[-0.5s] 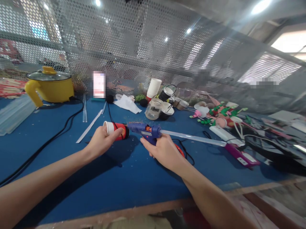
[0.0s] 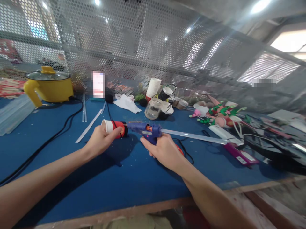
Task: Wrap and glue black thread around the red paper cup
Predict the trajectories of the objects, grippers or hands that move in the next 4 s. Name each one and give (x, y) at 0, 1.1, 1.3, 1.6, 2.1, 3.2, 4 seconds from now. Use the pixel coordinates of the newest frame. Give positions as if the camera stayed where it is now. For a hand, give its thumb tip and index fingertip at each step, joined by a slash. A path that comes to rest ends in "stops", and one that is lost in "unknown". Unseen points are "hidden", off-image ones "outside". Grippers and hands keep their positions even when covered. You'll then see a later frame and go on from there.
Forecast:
blue hot glue gun: (148, 130) (144, 136) (144, 136) (144, 136) (147, 132) (149, 130) (152, 128)
left hand: (122, 129)/(112, 138) (116, 120)/(117, 125) (116, 120)/(116, 125) (116, 120)/(117, 125) (120, 125)/(115, 133) (123, 132)/(118, 139) (119, 122)/(119, 126)
right hand: (142, 138)/(147, 147) (140, 144)/(141, 145) (140, 144)/(141, 147) (140, 144)/(141, 146) (142, 140)/(142, 143) (143, 138)/(148, 145) (143, 139)/(146, 143)

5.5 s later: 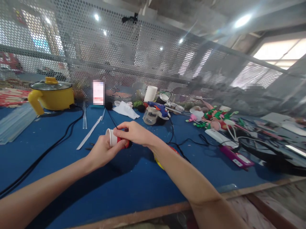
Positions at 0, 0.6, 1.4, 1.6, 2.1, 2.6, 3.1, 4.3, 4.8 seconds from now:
red paper cup: (118, 138) (119, 141) (122, 145) (122, 144) (122, 142) (122, 142) (122, 142) (121, 138) (120, 143)
black thread: (114, 122) (130, 128) (131, 131) (131, 131) (128, 129) (122, 124) (122, 125) (118, 125) (118, 125)
left hand: (126, 142)/(124, 148) (124, 136)/(122, 139) (127, 139)/(123, 144) (128, 141)/(124, 145) (127, 141)/(122, 148) (127, 143)/(123, 149) (127, 145)/(120, 152) (126, 143)/(122, 150) (124, 130)/(127, 139)
right hand: (112, 132)/(114, 135) (127, 118)/(129, 121) (126, 120)/(129, 122) (126, 121)/(129, 123) (125, 124)/(127, 126) (124, 128)/(126, 129) (123, 129)/(126, 130) (132, 123)/(135, 136) (130, 135)/(135, 142)

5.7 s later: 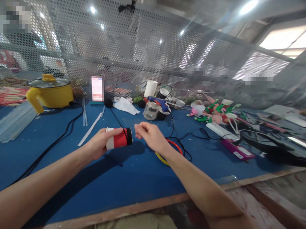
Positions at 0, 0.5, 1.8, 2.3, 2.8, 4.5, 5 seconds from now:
red paper cup: (119, 138) (118, 136) (121, 140) (121, 139) (114, 131) hidden hidden
blue hot glue gun: (159, 102) (159, 103) (136, 119) (136, 120) (143, 124) (142, 130) (141, 132)
black thread: (118, 121) (117, 119) (120, 124) (119, 124) (113, 118) hidden hidden
left hand: (124, 129)/(124, 135) (122, 127)/(121, 134) (128, 139)/(125, 142) (127, 138)/(122, 142) (122, 131)/(115, 137) unknown
right hand: (136, 125)/(137, 132) (159, 101)/(162, 107) (132, 131)/(127, 126) (133, 132)/(127, 128) (138, 132)/(142, 141) (138, 137)/(144, 147) (138, 140)/(144, 147)

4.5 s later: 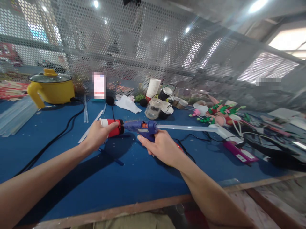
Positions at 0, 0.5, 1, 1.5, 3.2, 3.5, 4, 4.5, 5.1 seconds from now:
blue hot glue gun: (143, 128) (143, 130) (144, 129) (147, 124) (144, 129) (147, 126) (145, 128) (143, 131) (163, 97)
right hand: (139, 136)/(146, 146) (139, 139)/(145, 146) (140, 137)/(147, 147) (141, 133)/(146, 142) (141, 138)/(146, 147) (142, 134)/(146, 142) (141, 136)/(145, 145) (141, 140)/(143, 145) (159, 98)/(158, 101)

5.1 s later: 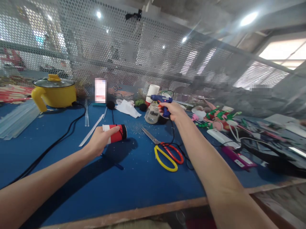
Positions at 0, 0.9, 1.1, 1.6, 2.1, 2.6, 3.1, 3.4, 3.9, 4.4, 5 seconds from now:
red paper cup: (115, 133) (118, 134) (119, 136) (122, 138) (119, 138) (121, 138) (121, 137) (121, 137) (121, 137) (121, 135) (125, 136)
black thread: (113, 118) (117, 120) (120, 123) (123, 126) (130, 126) (129, 127) (128, 126) (126, 125) (123, 121) (118, 122) (124, 122)
left hand: (121, 127)/(119, 131) (125, 135)/(117, 141) (125, 136)/(117, 142) (127, 138)/(121, 143) (124, 132)/(122, 137) (126, 138)/(123, 140) (126, 137)/(121, 141) (126, 137)/(121, 141) (126, 138)/(122, 141) (126, 136)/(122, 142) (128, 123)/(132, 130)
right hand: (159, 103)/(158, 106) (116, 120)/(118, 131) (121, 119)/(121, 124) (120, 122)/(122, 125) (126, 115)/(130, 119) (125, 117)/(129, 121) (123, 121)/(128, 124) (124, 121)/(127, 126) (121, 124)/(127, 127) (133, 114)/(135, 125) (137, 134)/(141, 139)

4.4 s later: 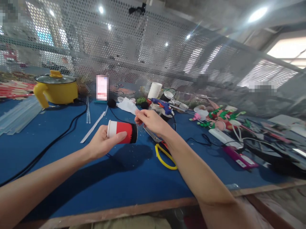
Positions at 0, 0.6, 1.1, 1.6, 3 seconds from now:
red paper cup: (122, 132) (127, 133) (126, 137) (125, 138) (116, 128)
blue hot glue gun: (163, 105) (163, 105) (163, 105) (163, 105) (148, 127)
black thread: (120, 119) (125, 119) (124, 122) (118, 120) (111, 115)
left hand: (127, 133)/(123, 139) (129, 121)/(133, 128) (131, 134)/(130, 137) (130, 135)/(126, 140) (123, 129)/(115, 138)
right hand: (134, 112)/(136, 123) (138, 132)/(142, 137) (138, 129)/(128, 130) (168, 96)/(169, 99) (142, 135)/(146, 144)

